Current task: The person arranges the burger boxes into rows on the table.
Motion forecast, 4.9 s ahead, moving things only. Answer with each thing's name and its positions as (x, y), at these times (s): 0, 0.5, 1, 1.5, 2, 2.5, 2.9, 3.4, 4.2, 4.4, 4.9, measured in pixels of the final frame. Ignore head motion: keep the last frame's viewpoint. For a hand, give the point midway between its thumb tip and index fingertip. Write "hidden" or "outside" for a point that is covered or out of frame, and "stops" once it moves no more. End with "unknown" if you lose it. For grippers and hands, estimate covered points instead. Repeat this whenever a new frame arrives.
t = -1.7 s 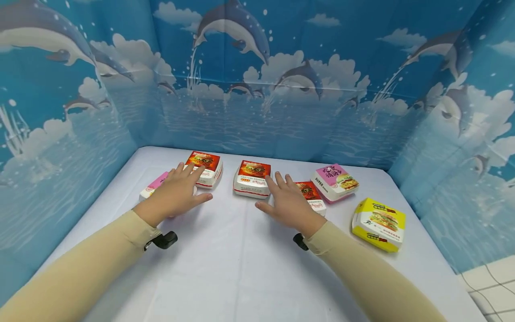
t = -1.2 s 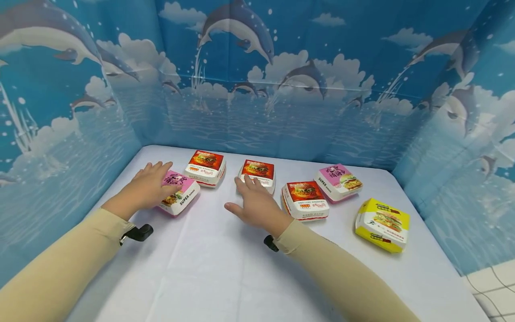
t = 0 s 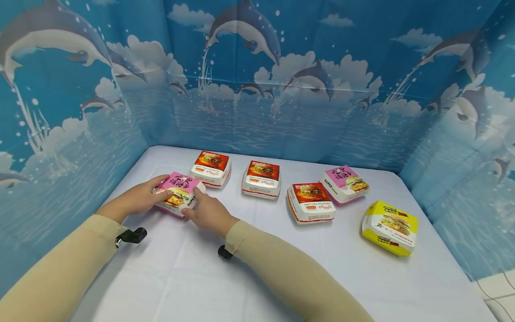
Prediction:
pink burger box: (179, 194) (178, 194) (180, 195) (185, 195) (191, 195) (198, 197) (205, 199) (210, 204) (215, 209) (215, 211) (216, 214)
left hand: (179, 184) (179, 185) (181, 187) (186, 186) (192, 187) (198, 188) (204, 190) (210, 194) (215, 199) (216, 200) (217, 204)
right hand: (196, 199) (196, 199) (198, 198) (204, 195) (212, 194) (219, 195) (226, 198) (231, 201) (236, 207) (236, 208) (237, 211)

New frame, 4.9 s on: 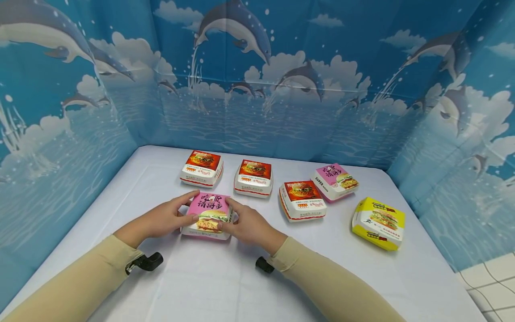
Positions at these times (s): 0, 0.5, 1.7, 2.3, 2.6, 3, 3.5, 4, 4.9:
left hand: (209, 204) (209, 206) (210, 207) (210, 207) (210, 207) (205, 199) (195, 181) (194, 167) (199, 161)
right hand: (229, 211) (229, 212) (230, 214) (231, 214) (231, 213) (234, 206) (232, 188) (227, 171) (219, 168)

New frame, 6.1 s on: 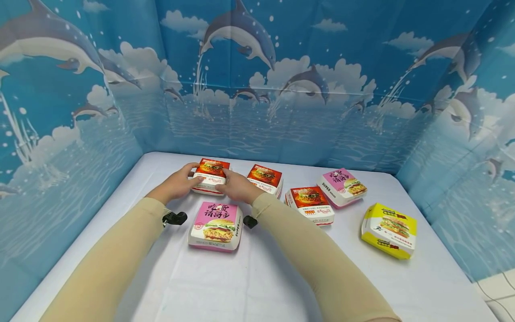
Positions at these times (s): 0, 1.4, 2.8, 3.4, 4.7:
red and white burger box: (211, 176) (224, 172) (227, 177) (226, 182) (225, 184)
left hand: (209, 170) (222, 167) (224, 172) (223, 176) (222, 179)
right hand: (227, 177) (242, 171) (245, 176) (245, 180) (243, 182)

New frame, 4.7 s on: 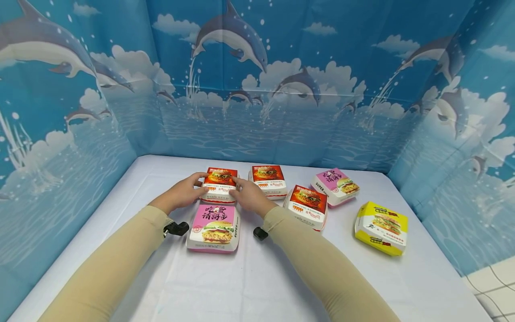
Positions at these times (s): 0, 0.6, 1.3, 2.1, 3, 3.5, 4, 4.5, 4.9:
left hand: (217, 181) (216, 181) (217, 181) (218, 180) (219, 179) (216, 174) (226, 167) (252, 170) (264, 170)
right hand: (238, 183) (238, 183) (238, 183) (239, 183) (241, 182) (245, 179) (264, 175) (291, 176) (298, 176)

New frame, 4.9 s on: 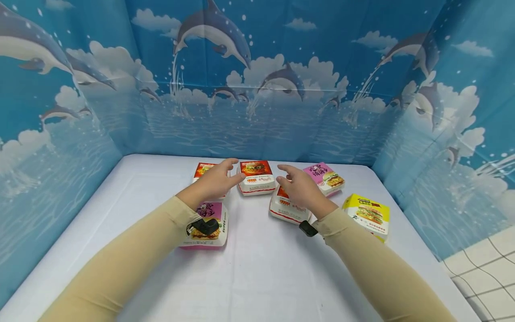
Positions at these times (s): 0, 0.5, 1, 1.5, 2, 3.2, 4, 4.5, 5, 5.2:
left hand: (250, 166) (256, 164) (258, 170) (258, 174) (260, 176) (259, 181) stops
right hand: (284, 171) (278, 161) (273, 168) (275, 177) (277, 179) (278, 185) stops

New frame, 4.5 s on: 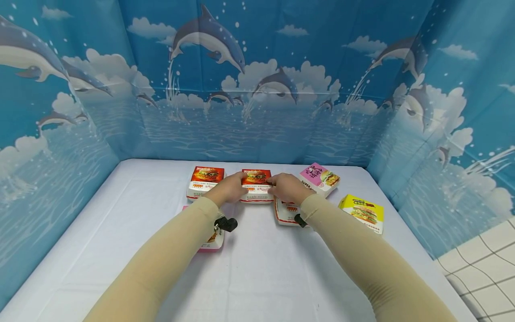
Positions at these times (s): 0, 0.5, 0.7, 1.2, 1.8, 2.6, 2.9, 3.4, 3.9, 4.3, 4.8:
left hand: (256, 182) (256, 182) (256, 182) (257, 178) (278, 176) (296, 192) (298, 196) (298, 201) stops
right hand: (274, 186) (275, 186) (275, 186) (278, 181) (299, 182) (310, 191) (312, 195) (312, 201) stops

